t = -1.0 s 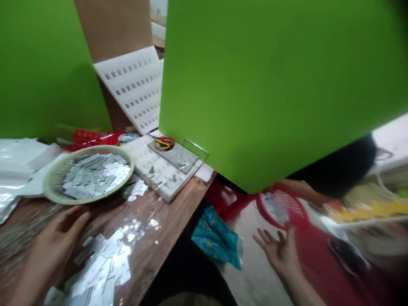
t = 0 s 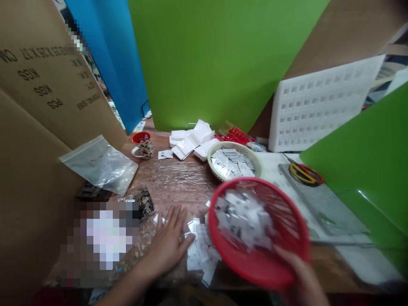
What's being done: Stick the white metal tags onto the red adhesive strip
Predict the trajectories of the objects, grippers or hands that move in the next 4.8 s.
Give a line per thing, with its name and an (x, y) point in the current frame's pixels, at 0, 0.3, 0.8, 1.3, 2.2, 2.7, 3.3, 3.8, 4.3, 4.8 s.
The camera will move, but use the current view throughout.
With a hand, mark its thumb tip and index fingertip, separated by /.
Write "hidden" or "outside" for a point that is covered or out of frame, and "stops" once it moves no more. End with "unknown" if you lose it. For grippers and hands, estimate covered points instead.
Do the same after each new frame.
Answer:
red plastic basket: (258, 231) (196, 182) (185, 169) (178, 184) (182, 169) (194, 155) (192, 154) (181, 170) (188, 167) (196, 143)
batch of grey-white metal tags: (244, 219) (195, 180) (186, 167) (176, 169) (162, 173) (169, 172) (179, 172) (181, 170) (189, 172) (195, 151)
left hand: (194, 236)/(190, 209) (188, 249)/(185, 220) (165, 181)/(170, 176) unknown
right hand: (259, 228)/(256, 217) (213, 184)/(212, 169) (198, 169)/(199, 149) (185, 200)/(176, 190) (190, 183)/(194, 161) (195, 167)/(208, 147) (196, 168)/(209, 146) (194, 166)/(198, 160) (201, 163)/(201, 160) (212, 139)/(207, 144)

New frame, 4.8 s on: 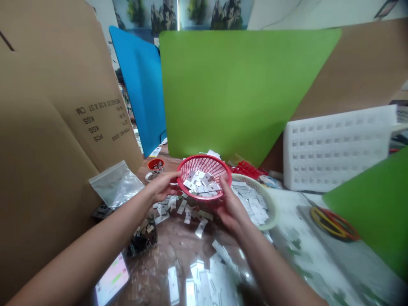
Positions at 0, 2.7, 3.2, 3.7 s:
red plastic basket: (204, 177) (160, 153) hidden hidden
pile of white metal tags: (210, 285) (202, 301) (219, 299) (217, 301)
batch of grey-white metal tags: (202, 184) (165, 156) hidden hidden
right hand: (219, 174)/(214, 177) (210, 270)/(204, 264) (248, 296)/(240, 283) (229, 279)/(224, 257)

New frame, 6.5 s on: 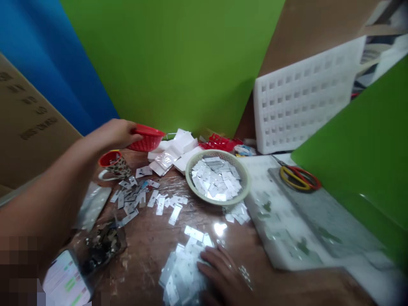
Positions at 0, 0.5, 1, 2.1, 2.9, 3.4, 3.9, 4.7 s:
cream plastic basket of tags: (217, 178) (217, 178) (217, 178) (217, 178) (217, 178) (217, 178) (202, 187) (193, 183)
red plastic basket: (144, 138) (186, 266) (251, 263) (214, 173) (213, 172) (213, 172) (192, 170) (183, 165)
pile of white metal tags: (185, 270) (193, 289) outside (195, 280) (196, 278) (199, 274) (193, 277) (186, 272)
right hand: (206, 292)/(200, 267) outside/(241, 271) outside (225, 201)/(225, 189) (207, 255)/(201, 234) (238, 211)/(240, 198) (212, 191)/(218, 181) (207, 300)/(191, 259)

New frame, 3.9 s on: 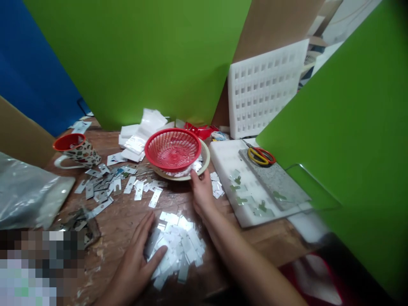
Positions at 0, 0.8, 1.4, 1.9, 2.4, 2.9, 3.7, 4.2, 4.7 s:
cream plastic basket of tags: (183, 167) (173, 164) stops
red plastic basket: (173, 150) (162, 147) stops
pile of white metal tags: (177, 247) (170, 245) (172, 238) (170, 243) (185, 243) (183, 236) (184, 238) stops
left hand: (161, 243)/(155, 215) (160, 263)/(158, 228) (156, 259)/(166, 239) (162, 230)/(164, 221) (211, 174)/(211, 180) (169, 265)/(162, 224) (170, 249)/(167, 238) (169, 234)/(164, 220) (180, 209)/(185, 195)
right hand: (193, 170)/(197, 161) (189, 263)/(174, 233) (176, 249)/(168, 229) (174, 225)/(165, 214) (217, 180)/(210, 179) (210, 244)/(215, 229) (209, 239)/(211, 236) (220, 222)/(216, 219) (207, 231)/(204, 227)

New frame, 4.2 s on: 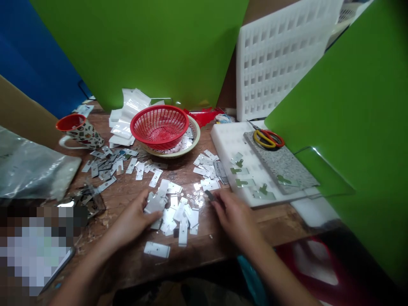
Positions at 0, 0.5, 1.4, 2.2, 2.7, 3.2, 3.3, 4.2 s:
pile of white metal tags: (177, 212) (180, 214) (176, 217) (165, 222) (177, 223) (177, 220) (177, 220) (179, 218)
left hand: (166, 209)/(162, 197) (177, 187)/(182, 175) (158, 192)/(157, 193) (164, 217)/(164, 212) (206, 159)/(208, 158) (168, 218)/(168, 207) (167, 216)/(167, 211) (159, 202)/(160, 204)
right hand: (216, 201)/(213, 198) (203, 208)/(200, 204) (208, 179)/(210, 168) (178, 216)/(175, 212) (215, 168)/(213, 158) (185, 238)/(188, 222) (186, 239)/(188, 223) (183, 210)/(182, 208)

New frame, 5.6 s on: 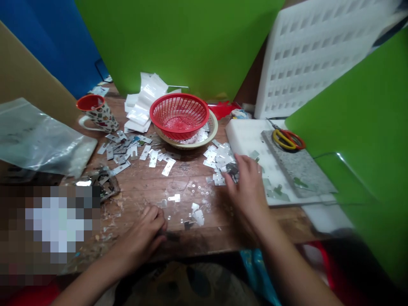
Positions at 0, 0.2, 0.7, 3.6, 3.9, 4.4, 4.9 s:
red adhesive strip: (222, 109) (222, 109) (222, 109) (222, 109) (221, 104) (228, 155) (189, 209)
single white metal tag: (170, 236) (159, 205) (144, 193) hidden hidden hidden hidden
left hand: (161, 234)/(164, 236) (157, 214)/(151, 218) (149, 200)/(143, 205) (178, 178)/(180, 179) (164, 192)/(167, 195) (148, 188)/(168, 200) (184, 207)/(182, 200)
right hand: (228, 174)/(233, 157) (180, 228)/(179, 200) (188, 234)/(186, 206) (221, 108)/(222, 104) (214, 101)/(215, 103) (251, 192)/(242, 190) (195, 266)/(193, 267)

